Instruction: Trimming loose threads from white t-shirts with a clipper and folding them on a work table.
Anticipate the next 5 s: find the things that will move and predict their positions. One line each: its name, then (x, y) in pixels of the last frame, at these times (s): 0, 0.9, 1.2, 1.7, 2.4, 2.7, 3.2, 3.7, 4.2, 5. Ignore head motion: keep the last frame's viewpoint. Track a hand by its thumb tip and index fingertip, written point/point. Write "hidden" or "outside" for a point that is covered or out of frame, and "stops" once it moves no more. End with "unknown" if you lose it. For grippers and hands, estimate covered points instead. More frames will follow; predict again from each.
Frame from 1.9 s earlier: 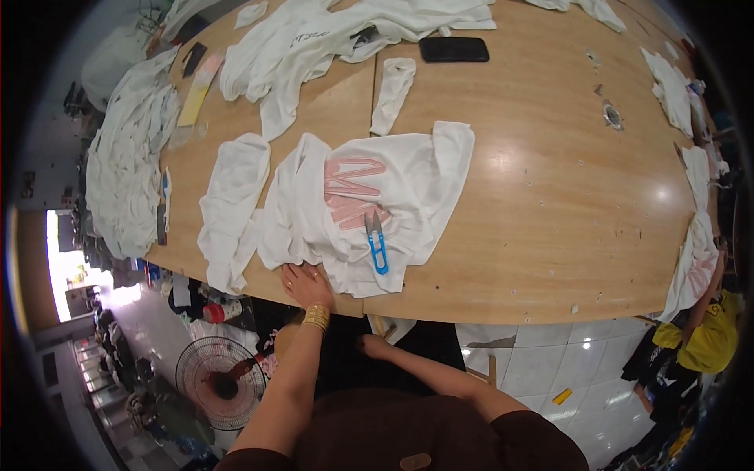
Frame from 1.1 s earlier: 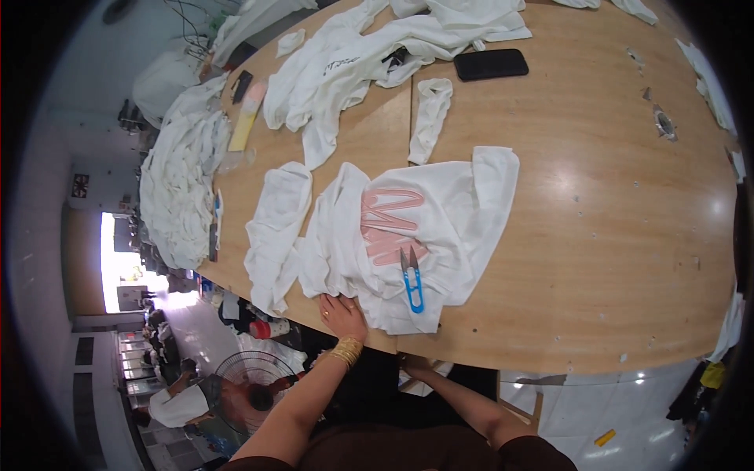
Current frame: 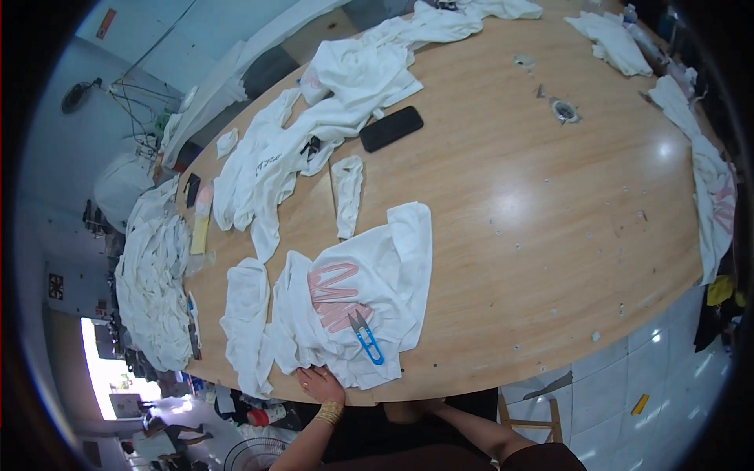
white t-shirt with pink lettering: (351, 300) (351, 300) (351, 300) (351, 300) (351, 300) (351, 300) (349, 309) (407, 268) (266, 106) (320, 275)
blue thread clipper: (366, 338) (366, 338) (366, 338) (366, 338) (366, 338) (383, 337) (341, 343) hidden hidden (442, 414)
left hand: (317, 368)/(301, 368) (289, 387)/(293, 381) (285, 379)/(276, 362) (292, 385)/(283, 366) (285, 377)/(279, 362) (286, 373)/(285, 364) (312, 314)/(316, 290) (294, 262)/(294, 240) (96, 171)/(93, 151) (249, 327)/(239, 312)
right hand: (396, 407)/(401, 390) (394, 421)/(396, 414) (457, 350)/(466, 331) (458, 362)/(466, 337) (439, 351)/(443, 331) (405, 342)/(408, 326) (350, 323)/(355, 318) unknown

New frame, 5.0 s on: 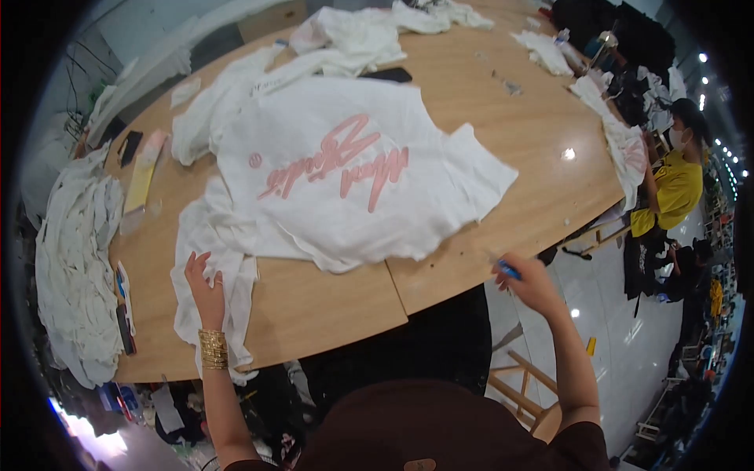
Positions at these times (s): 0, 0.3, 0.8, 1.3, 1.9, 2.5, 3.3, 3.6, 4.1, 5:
white t-shirt with pink lettering: (342, 174) (342, 174) (337, 177) (331, 180) (332, 181) (327, 184) (325, 182) (324, 182) (336, 187) (345, 151)
blue thread clipper: (507, 268) (512, 247) (458, 252) (442, 261) (326, 277) (368, 341) (318, 277) (315, 282) (331, 309) (546, 194)
left hand: (216, 274)/(205, 254) (252, 269)/(243, 251) (318, 263)/(315, 268) (322, 287)/(320, 293) (325, 300)/(329, 297) (308, 292)/(320, 285) (279, 277)/(283, 278) (305, 279)/(305, 287) (275, 339)/(275, 345) (241, 196)/(241, 189)
right hand: (502, 272)/(502, 272) (505, 246)/(509, 248) (459, 256)/(461, 252) (437, 268)/(440, 265) (327, 289)/(335, 285) (377, 347)/(376, 347) (330, 286)/(333, 283) (330, 291)/(333, 287) (349, 313)/(347, 304) (470, 145)/(467, 140)

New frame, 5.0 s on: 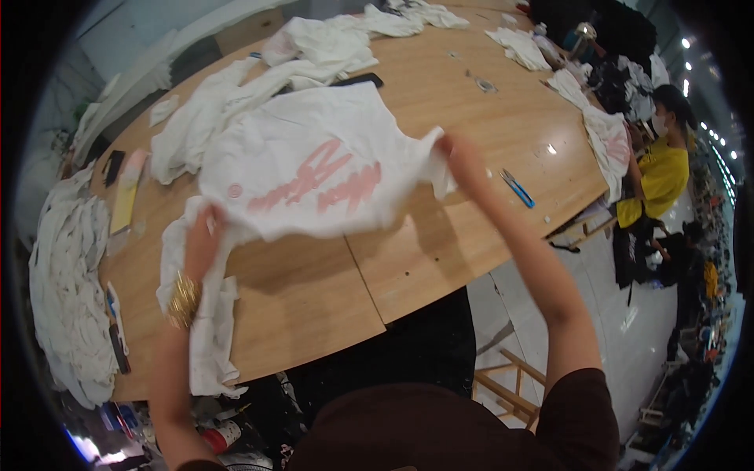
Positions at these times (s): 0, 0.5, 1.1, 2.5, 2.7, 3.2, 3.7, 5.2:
white t-shirt with pink lettering: (312, 167) outside (291, 244) (478, 7) (532, 28) (589, 113) (614, 140) (396, 240)

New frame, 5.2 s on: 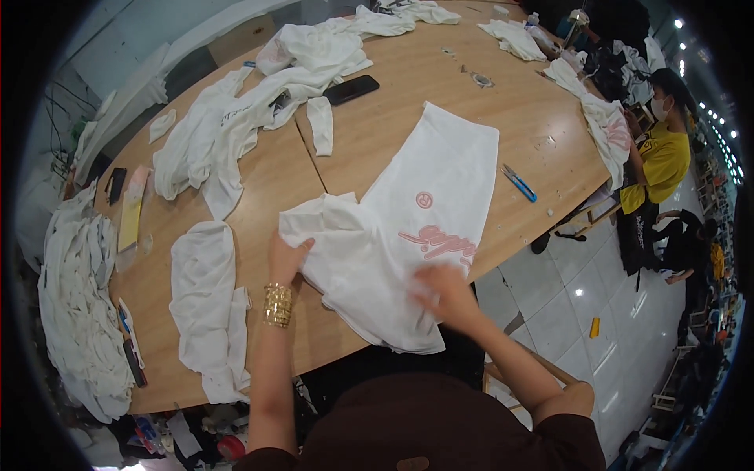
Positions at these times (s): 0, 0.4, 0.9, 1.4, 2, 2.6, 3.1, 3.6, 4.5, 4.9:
white t-shirt with pink lettering: (406, 235) (394, 226) (413, 217) (424, 211) (424, 211) (424, 211) (424, 211) (387, 222) (333, 234) (324, 241)
wide white fabric band: (320, 125) (320, 125) (320, 125) (320, 125) (320, 125) (337, 116) (412, 139) (405, 230) (378, 245) (372, 241)
left hand: (293, 239)/(280, 228) (301, 252)/(297, 237) (376, 290)/(385, 263) (398, 253)/(397, 227) (246, 271)/(246, 260) (283, 287)/(273, 269) (386, 182)/(385, 166) (368, 192)/(359, 185) (332, 202)/(315, 185) (338, 220)/(323, 193)
right hand: (419, 298)/(416, 276) (421, 203)/(424, 174) (439, 243)/(438, 227) (398, 290)/(396, 263) (464, 241)/(457, 226) (339, 145)/(341, 140) (421, 121)/(409, 118) (440, 231)/(427, 214) (407, 237)/(383, 214) (401, 247)/(379, 226)

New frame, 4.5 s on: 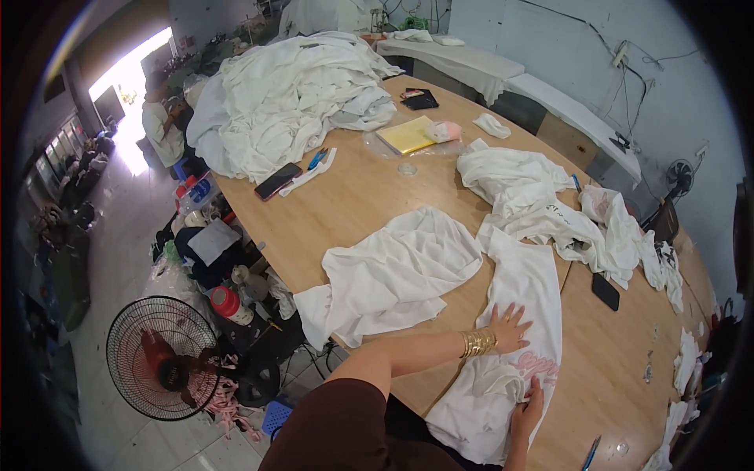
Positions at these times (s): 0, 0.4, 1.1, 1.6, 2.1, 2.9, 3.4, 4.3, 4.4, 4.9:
wide white fabric band: (509, 389) (512, 383) (527, 410) (544, 375) (477, 408) stops
thin white fabric strip: (311, 172) (311, 172) (311, 172) (311, 172) (311, 172) (311, 172) (311, 172) (326, 184) (327, 183) (337, 197)
left hand: (524, 334)/(528, 311) (518, 349)/(531, 325) (460, 391)/(480, 372) (474, 385)/(500, 336) (431, 407)/(452, 396) (457, 421)/(481, 402) (386, 274)/(392, 264) (311, 172)/(305, 173) (313, 170)/(308, 172) (323, 178)/(324, 175)
right hand: (524, 404)/(535, 378) (516, 406)/(525, 381) (552, 432)/(557, 417) (571, 404)/(570, 386) (504, 439)/(501, 424) (520, 291)/(524, 274) (537, 326)/(543, 311) (542, 407)/(553, 393) stops

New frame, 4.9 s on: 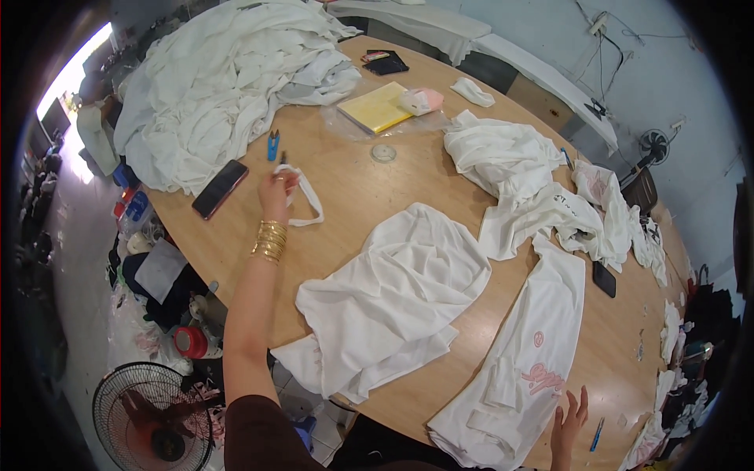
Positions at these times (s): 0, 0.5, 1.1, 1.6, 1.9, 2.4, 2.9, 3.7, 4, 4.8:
wide white fabric band: (492, 426) (492, 426) (492, 426) (492, 426) (492, 426) (492, 426) (492, 426) (506, 416) (517, 390) (510, 397)
thin white fabric strip: (306, 195) (476, 327) (458, 335) stops
small black label: (280, 174) (514, 359) (547, 398) (532, 417) (531, 414) (551, 411) (550, 403) (515, 430) (542, 397) (535, 406)
left hand: (286, 173)/(287, 169) (488, 360)/(498, 355) (249, 205)/(236, 184) (234, 178)/(231, 169) (224, 172)/(221, 167) (242, 187)/(245, 177) (431, 351)/(447, 339) (482, 415)/(506, 402) (468, 398)/(492, 376) (442, 436)/(491, 411)
right hand: (561, 409)/(571, 395) (514, 363)/(515, 351) (544, 397)/(545, 394) (534, 413)/(535, 412) (534, 413)/(535, 410) (555, 410)/(556, 410) (555, 405)/(554, 400) (516, 436)/(521, 433) (548, 401)/(551, 397) (527, 442)/(537, 423)

